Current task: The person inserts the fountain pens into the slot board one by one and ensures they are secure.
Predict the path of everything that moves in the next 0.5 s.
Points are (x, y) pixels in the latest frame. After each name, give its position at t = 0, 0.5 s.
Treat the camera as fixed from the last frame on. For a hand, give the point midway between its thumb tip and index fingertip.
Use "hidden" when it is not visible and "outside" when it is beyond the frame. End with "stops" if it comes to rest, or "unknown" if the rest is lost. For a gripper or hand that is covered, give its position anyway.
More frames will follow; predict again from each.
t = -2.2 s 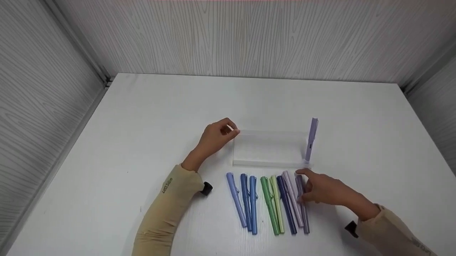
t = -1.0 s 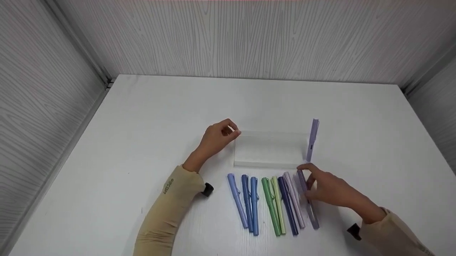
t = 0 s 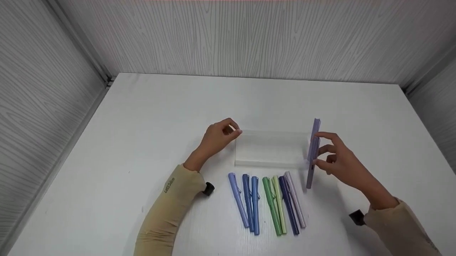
grey-purple fountain pen: (313, 162) (314, 146)
right hand: (311, 145) (315, 130)

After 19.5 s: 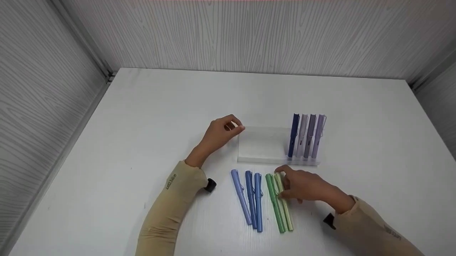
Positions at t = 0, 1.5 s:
pale yellow-green fountain pen: (284, 201) (289, 190)
right hand: (274, 181) (280, 169)

